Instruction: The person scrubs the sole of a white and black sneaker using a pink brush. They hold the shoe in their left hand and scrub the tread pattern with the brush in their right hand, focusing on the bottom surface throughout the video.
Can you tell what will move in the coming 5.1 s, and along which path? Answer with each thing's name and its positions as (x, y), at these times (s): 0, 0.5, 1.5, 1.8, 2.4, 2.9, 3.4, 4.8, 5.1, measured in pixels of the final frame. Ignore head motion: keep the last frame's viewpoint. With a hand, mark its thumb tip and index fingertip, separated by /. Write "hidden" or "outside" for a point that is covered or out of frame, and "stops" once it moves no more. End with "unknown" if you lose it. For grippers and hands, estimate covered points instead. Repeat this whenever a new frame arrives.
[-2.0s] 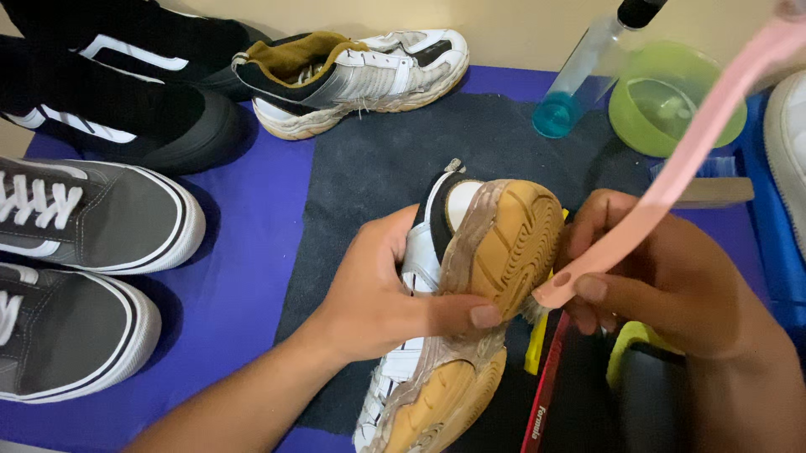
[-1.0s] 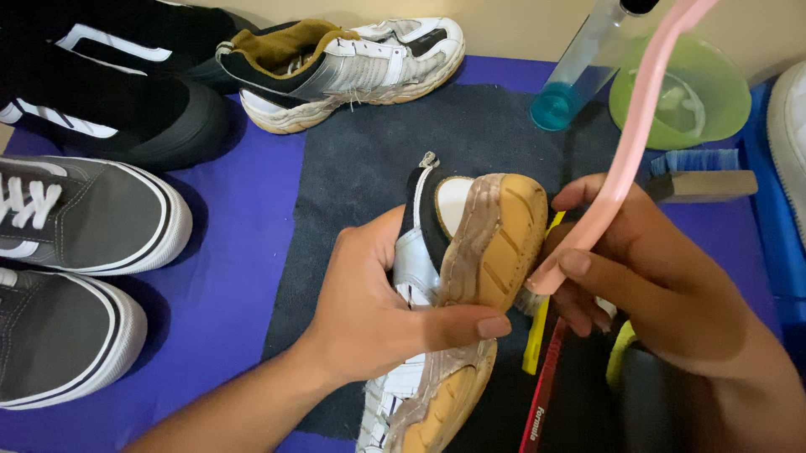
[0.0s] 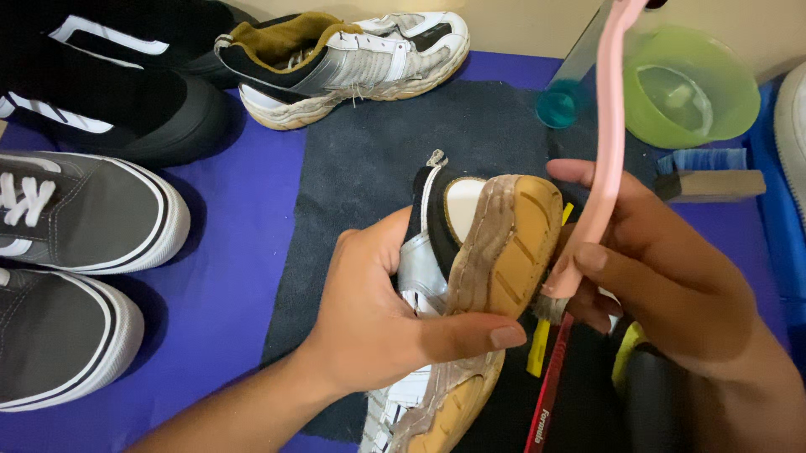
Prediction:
white and black sneaker with tan sole: (456, 317) (456, 316) (443, 313) (440, 312) (448, 312) (447, 327) (448, 326) (434, 307) (435, 307)
pink long-handled brush: (611, 141) (602, 139) (587, 131) (601, 125) (605, 131) (644, 134) (632, 118) (759, 183) (716, 129)
left hand: (515, 325)/(491, 246) (520, 325)/(487, 251) (502, 311)/(481, 232) (483, 291)/(470, 222) (447, 272)/(459, 218) (404, 277)/(456, 232) (407, 275)/(453, 227) (448, 234)/(465, 215) (448, 230)/(460, 214)
right hand: (580, 253)/(554, 167) (569, 251)/(544, 186) (561, 244)/(545, 203) (568, 240)/(548, 202) (572, 232)/(554, 199) (617, 275)/(565, 216) (606, 275)/(557, 214) (555, 231)/(528, 228) (550, 244)/(530, 238)

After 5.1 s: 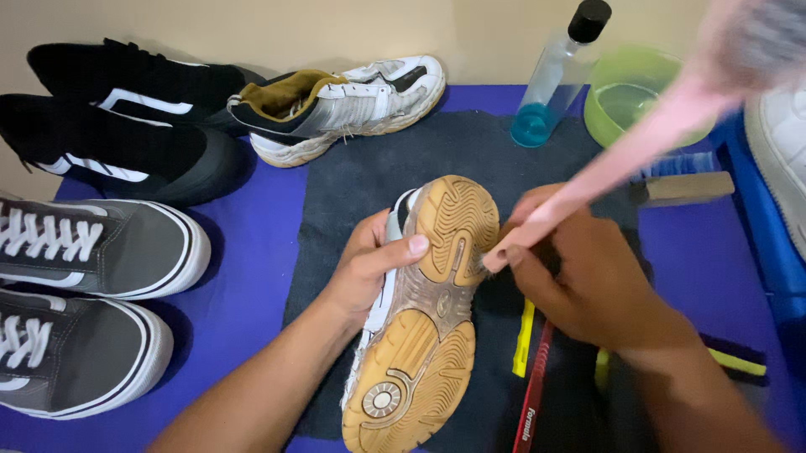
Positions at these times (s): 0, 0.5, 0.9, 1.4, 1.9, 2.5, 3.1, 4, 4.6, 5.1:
white and black sneaker with tan sole: (419, 315) (416, 308) (418, 309) (418, 308) (419, 309) (425, 313) (437, 312) (432, 310) (428, 315) (424, 319)
pink long-handled brush: (642, 145) (655, 119) (692, 181) (616, 124) (581, 121) (569, 133) (549, 149) (547, 143) (636, 145) (699, 154)
left hand: (425, 246)/(440, 231) (401, 248)/(421, 240) (401, 251)/(428, 239) (407, 249)/(433, 235) (434, 268)/(444, 234) (460, 299)/(445, 250) (483, 310)/(458, 258) (460, 292)/(449, 237) (411, 270)/(439, 242) (393, 270)/(434, 245)
right hand: (516, 253)/(500, 249) (537, 229)/(541, 220) (527, 244)/(506, 264) (533, 224)/(537, 224) (520, 235)/(512, 212) (529, 226)/(525, 223) (530, 223)/(523, 231) (520, 214)/(518, 234) (567, 206)/(573, 201) (581, 220)/(590, 214)

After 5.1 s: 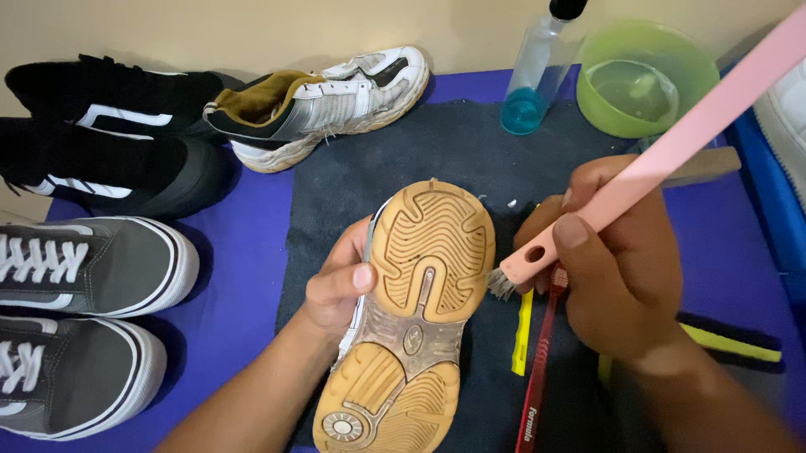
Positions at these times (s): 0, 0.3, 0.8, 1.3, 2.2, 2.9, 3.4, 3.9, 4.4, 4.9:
pink long-handled brush: (686, 138) (677, 146) (675, 167) (631, 148) (678, 104) (686, 179) (586, 127) (800, 107) (757, 98) outside
left hand: (372, 278)/(418, 248) (375, 273)/(415, 247) (413, 259)/(437, 233) (417, 255)/(438, 233) (392, 264)/(417, 251) (409, 249)/(429, 234) (409, 244)/(419, 233) (421, 246)/(431, 238) (424, 249)/(434, 239) (399, 252)/(424, 241)
right hand: (563, 217)/(574, 209) (548, 230)/(559, 206) (511, 235)/(478, 240) (487, 246)/(493, 254) (555, 212)/(579, 199) (492, 232)/(495, 231) (479, 258)/(492, 276) (751, 63)/(731, 67) (687, 89)/(669, 114) (759, 71)/(729, 78)

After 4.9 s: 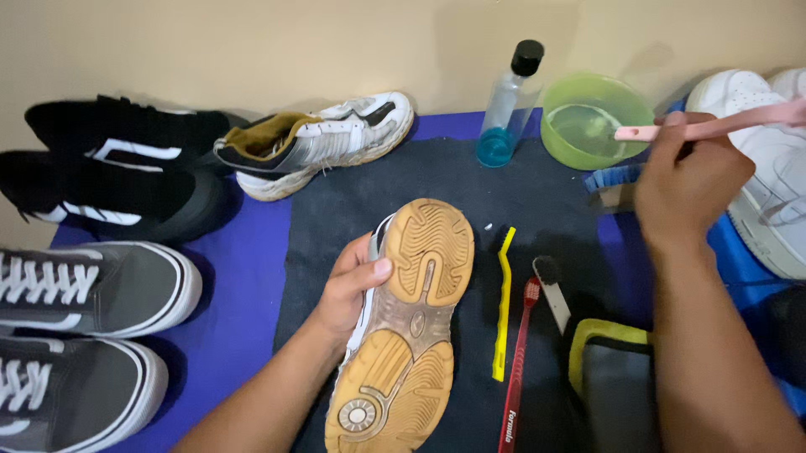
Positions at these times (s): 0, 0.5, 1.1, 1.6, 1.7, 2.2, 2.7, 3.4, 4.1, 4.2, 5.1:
pink long-handled brush: (730, 123) (719, 139) (651, 218) (619, 196) (639, 198) (636, 174) (649, 231) (620, 197) (637, 208) (606, 191) (580, 210)
left hand: (389, 268)/(411, 259) (384, 268)/(405, 258) (400, 263)/(415, 252) (402, 263)/(413, 251) (400, 261)/(411, 252) (399, 265)/(412, 255) (386, 266)/(404, 261) (397, 262)/(410, 249) (396, 256)/(402, 252) (402, 262)/(409, 252) (408, 261)/(415, 253)
right hand: (679, 118)/(658, 121) (686, 120)/(653, 134) (510, 219)/(493, 230) (493, 231)/(483, 249) (499, 230)/(490, 249) (515, 216)/(502, 245) (502, 228)/(488, 251) (486, 238)/(478, 264) (500, 218)/(488, 229) (482, 244)/(481, 269) (487, 241)/(484, 261)

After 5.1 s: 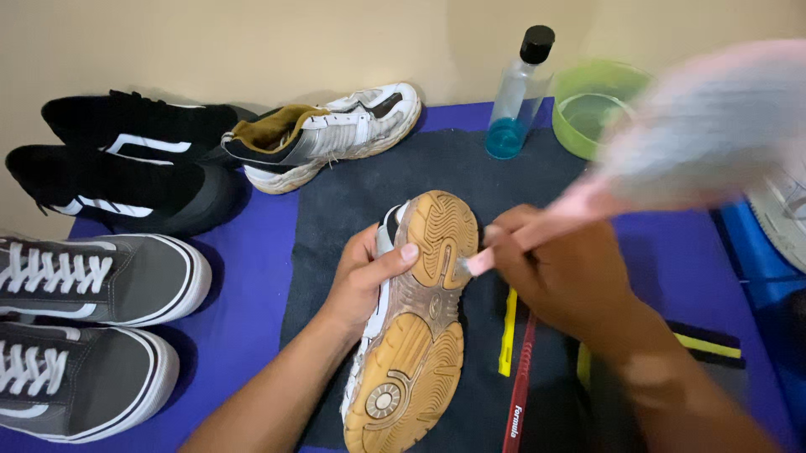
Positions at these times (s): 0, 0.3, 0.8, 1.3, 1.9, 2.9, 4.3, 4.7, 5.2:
white and black sneaker with tan sole: (411, 318) (410, 319) (411, 320) (412, 318) (412, 319) (395, 305) (394, 314) (395, 315) (398, 323)
pink long-handled brush: (592, 201) (643, 239) (575, 179) (551, 160) (671, 217) (516, 164) (586, 129) (562, 137) (536, 139)
left hand: (414, 253)/(421, 245) (414, 253)/(424, 242) (418, 252)/(424, 241) (421, 251)/(427, 240) (419, 250)/(422, 241) (382, 238)/(396, 224) (389, 251)/(410, 240) (391, 253)/(414, 239) (401, 269)/(422, 246)
right hand: (494, 233)/(491, 254) (502, 227)/(502, 237) (491, 231)/(484, 246) (493, 224)/(501, 254) (522, 204)/(505, 224) (498, 197)/(512, 203) (522, 189)/(529, 197) (496, 242)/(516, 211) (483, 243)/(510, 223)

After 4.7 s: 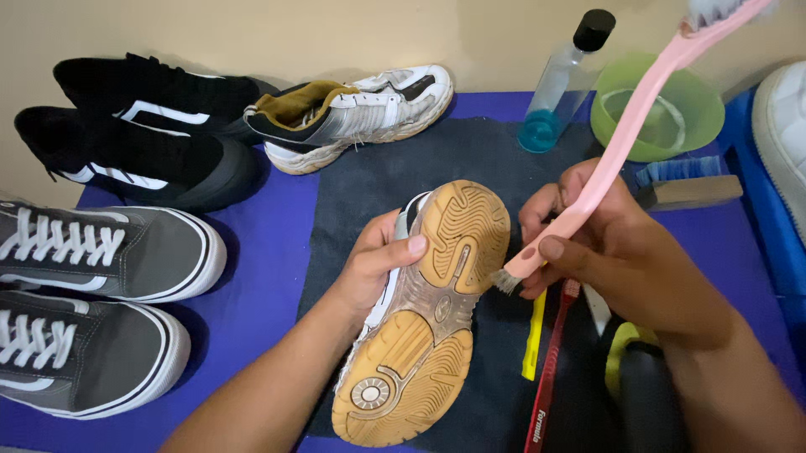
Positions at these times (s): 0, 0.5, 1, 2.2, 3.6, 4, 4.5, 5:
white and black sneaker with tan sole: (422, 311) (428, 320) (431, 325) (437, 331) (436, 321) (419, 306) (419, 315) (425, 309)
pink long-handled brush: (627, 132) (598, 133) (590, 145) (591, 148) (621, 138) (585, 145) (503, 209) (704, 190)
left hand: (423, 246)/(444, 232) (436, 264)/(455, 240) (467, 308)/(451, 269) (479, 304)/(477, 252) (424, 269)/(454, 245) (401, 248)/(423, 232) (401, 263)/(432, 228) (430, 246)/(444, 232)
right hand: (541, 241)/(564, 210) (527, 241)/(559, 222) (534, 254)/(549, 215) (539, 223)/(556, 184) (557, 234)/(552, 183) (545, 223)/(544, 187) (503, 274)/(509, 240) (605, 197)/(641, 196)

